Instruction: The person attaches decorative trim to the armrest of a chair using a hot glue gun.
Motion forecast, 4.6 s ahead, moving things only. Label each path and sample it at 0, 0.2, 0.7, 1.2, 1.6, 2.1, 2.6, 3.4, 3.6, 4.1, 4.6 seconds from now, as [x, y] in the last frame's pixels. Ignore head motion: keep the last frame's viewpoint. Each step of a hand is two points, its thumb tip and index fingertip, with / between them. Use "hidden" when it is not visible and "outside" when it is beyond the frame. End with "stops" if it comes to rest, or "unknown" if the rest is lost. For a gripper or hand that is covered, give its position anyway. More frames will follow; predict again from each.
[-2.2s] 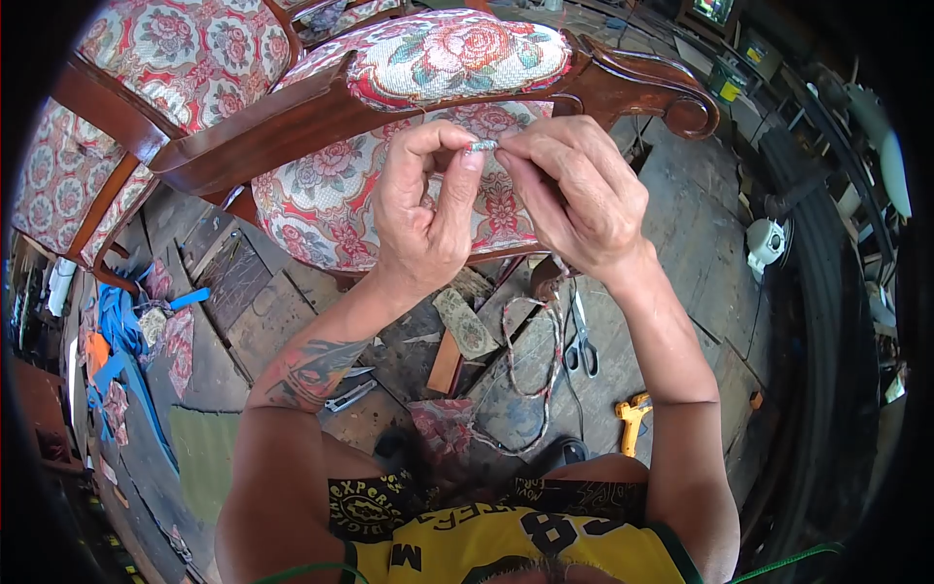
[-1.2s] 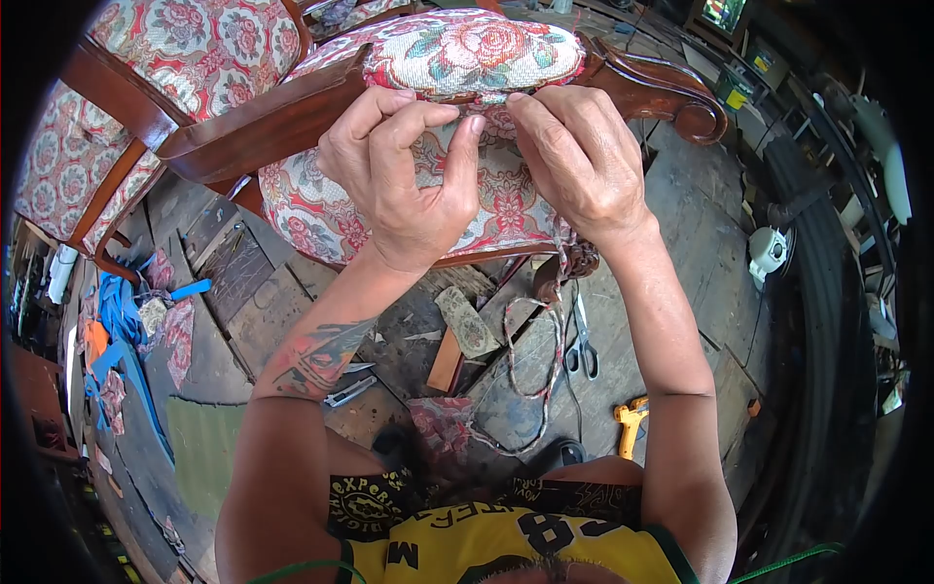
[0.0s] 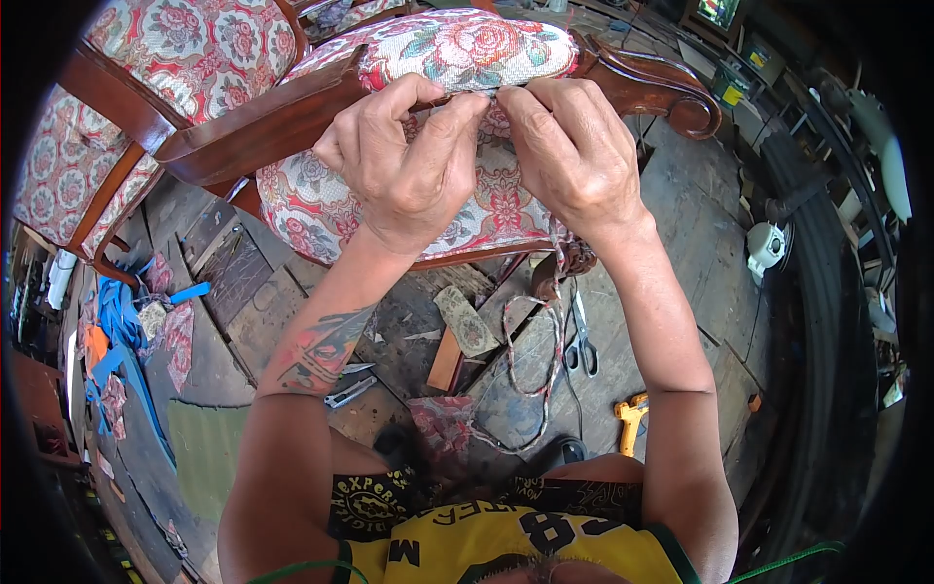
floral fabric trim cord: [558, 304] [557, 303] [563, 300] [564, 304] [563, 301] [563, 299] [564, 296] [578, 299] [584, 298] [590, 295] [585, 290]
left hand: [469, 110]/[481, 98] [473, 107]/[477, 95] [475, 105]/[478, 96] [479, 105]/[478, 95] [479, 105]/[478, 95] [475, 106]/[477, 100] [472, 104]/[477, 94] [464, 138]/[492, 103] [467, 134]/[485, 99] [477, 139]/[499, 108] [487, 137]/[498, 102]
right hand: [520, 122]/[513, 91] [523, 125]/[518, 98] [526, 129]/[529, 109] [530, 122]/[528, 101] [540, 118]/[530, 94] [533, 130]/[524, 96] [527, 129]/[521, 94] [524, 132]/[521, 95] [523, 132]/[523, 96] [523, 137]/[522, 96] [540, 125]/[521, 92]

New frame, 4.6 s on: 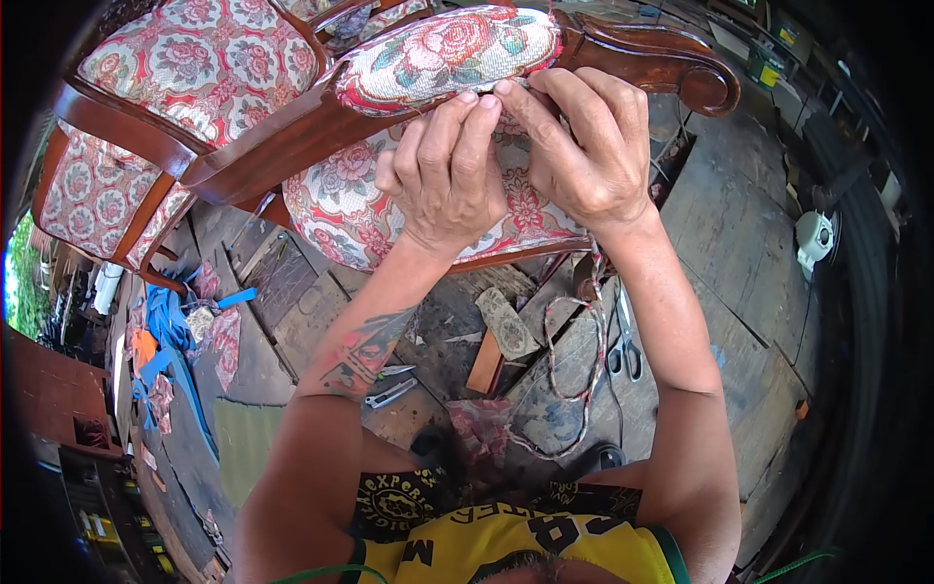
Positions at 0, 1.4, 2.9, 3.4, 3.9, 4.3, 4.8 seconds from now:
right hand: [539, 118]/[504, 86] [551, 98]/[547, 72] [549, 122]/[538, 83] [549, 106]/[533, 76] [536, 110]/[531, 86] [534, 110]/[529, 80] [524, 99]/[527, 81]

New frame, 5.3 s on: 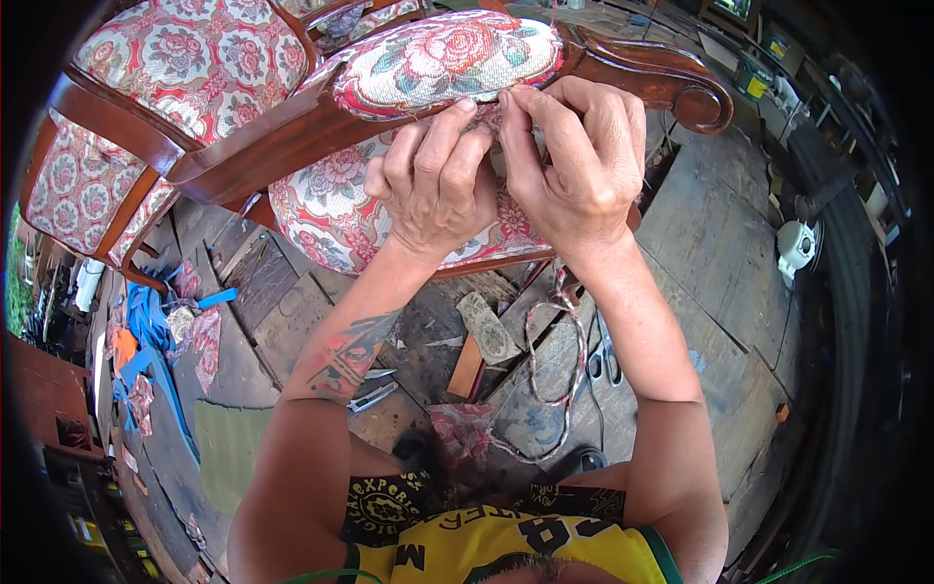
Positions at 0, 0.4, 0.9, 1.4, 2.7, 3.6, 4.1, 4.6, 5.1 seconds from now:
floral fabric trim cord: [565, 299] [546, 298] [514, 293] [513, 289] [505, 277] [507, 274] stops
left hand: [472, 142]/[485, 131] [475, 147]/[462, 140] [475, 109]/[471, 90] [476, 111]/[461, 88] [481, 105]/[468, 87] [480, 106]/[469, 90] [479, 105]/[467, 88] [479, 104]/[466, 86] [479, 108]/[472, 91]

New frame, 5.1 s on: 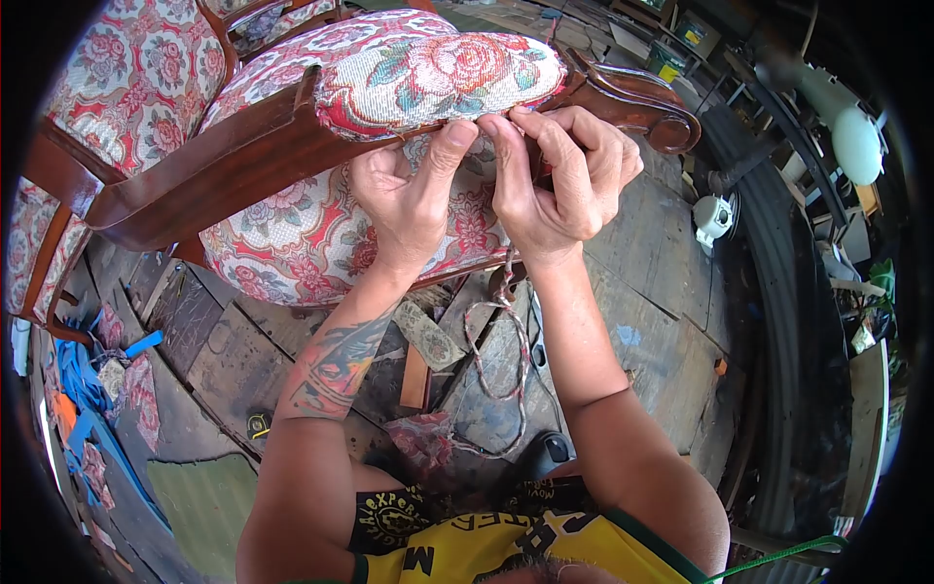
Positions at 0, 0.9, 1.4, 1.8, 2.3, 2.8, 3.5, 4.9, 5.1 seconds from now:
yellow hot glue gun: hidden hidden hidden hidden [614, 396] [608, 393] [692, 301] [631, 234] [641, 233]
left hand: [466, 128]/[456, 108] [491, 122]/[477, 108] [493, 125]/[471, 109] [491, 126]/[474, 112] [450, 96]/[454, 121] [460, 111]/[427, 183] [518, 146]/[487, 108] [571, 205]/[561, 192] [569, 197]/[567, 165]
right hand: [488, 126]/[519, 116] [517, 134]/[524, 117] [530, 156]/[540, 137] [525, 176]/[545, 157] [610, 321]/[608, 316] [592, 419]/[602, 399] [658, 334]/[652, 291] [561, 278]/[558, 240] [584, 264]/[560, 261]

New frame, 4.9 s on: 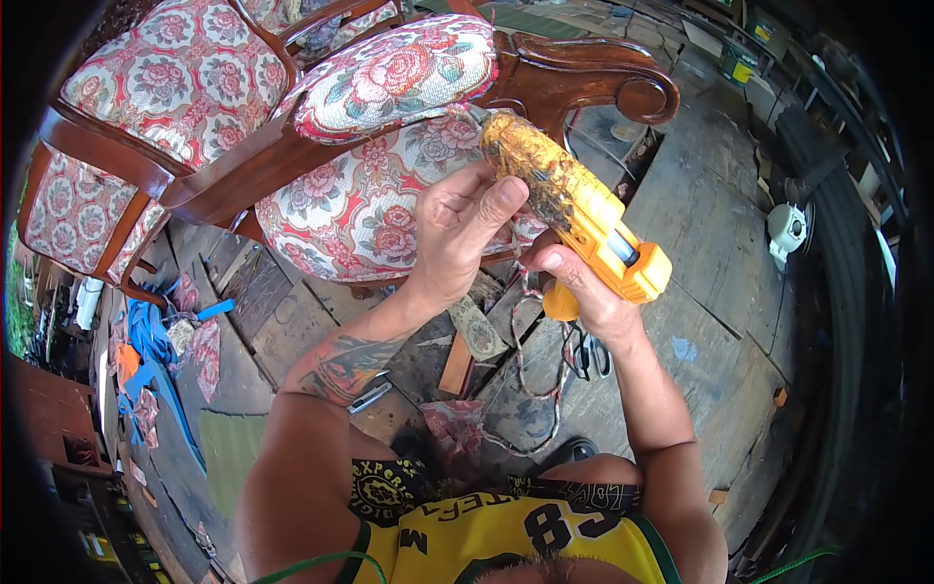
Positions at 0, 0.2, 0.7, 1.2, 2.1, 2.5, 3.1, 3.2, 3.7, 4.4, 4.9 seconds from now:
yellow hot glue gun: [572, 207] [577, 204] [573, 199] [566, 191] [560, 188] [560, 190] [564, 192] [564, 193] [566, 193] [575, 194] [579, 192]
left hand: [516, 183]/[527, 174] [517, 175]/[541, 148] [496, 162]/[542, 142] [497, 156]/[535, 145] [493, 159]/[531, 147] unknown
right hand: [532, 261]/[540, 225] [548, 246]/[536, 244] [548, 241]/[542, 231] [542, 239]/[538, 225] [535, 241]/[536, 221] [538, 243]/[537, 222] [537, 243]/[540, 223] [537, 243]/[540, 223] [540, 243]/[542, 217] [555, 235]/[548, 235] [549, 250]/[548, 211]

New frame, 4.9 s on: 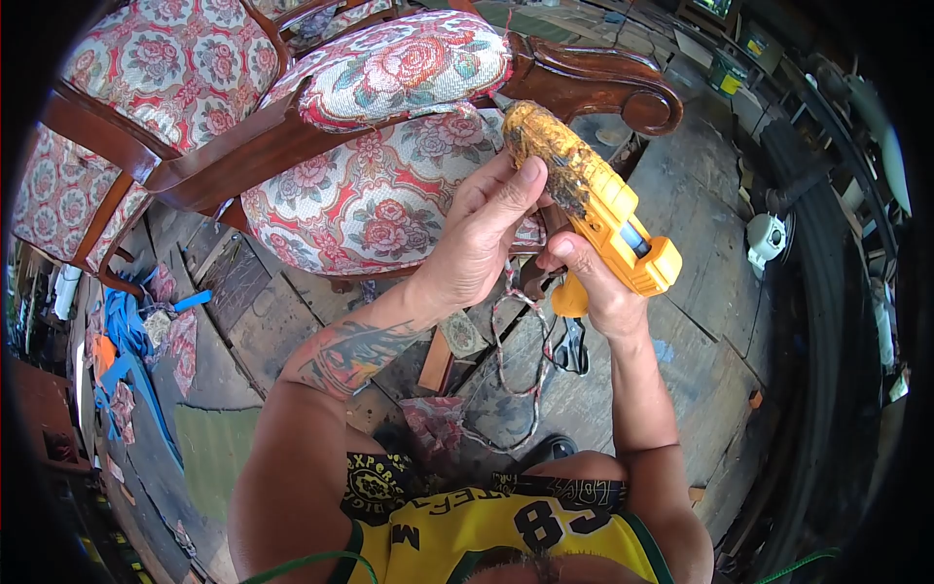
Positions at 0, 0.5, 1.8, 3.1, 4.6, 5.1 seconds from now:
yellow hot glue gun: [590, 197] [593, 197] [601, 192] [604, 183] stops
right hand: [548, 250]/[547, 213] [551, 245]/[549, 211] [560, 241]/[552, 218] [563, 232]/[557, 209] [551, 231]/[552, 199] [553, 228]/[554, 200]

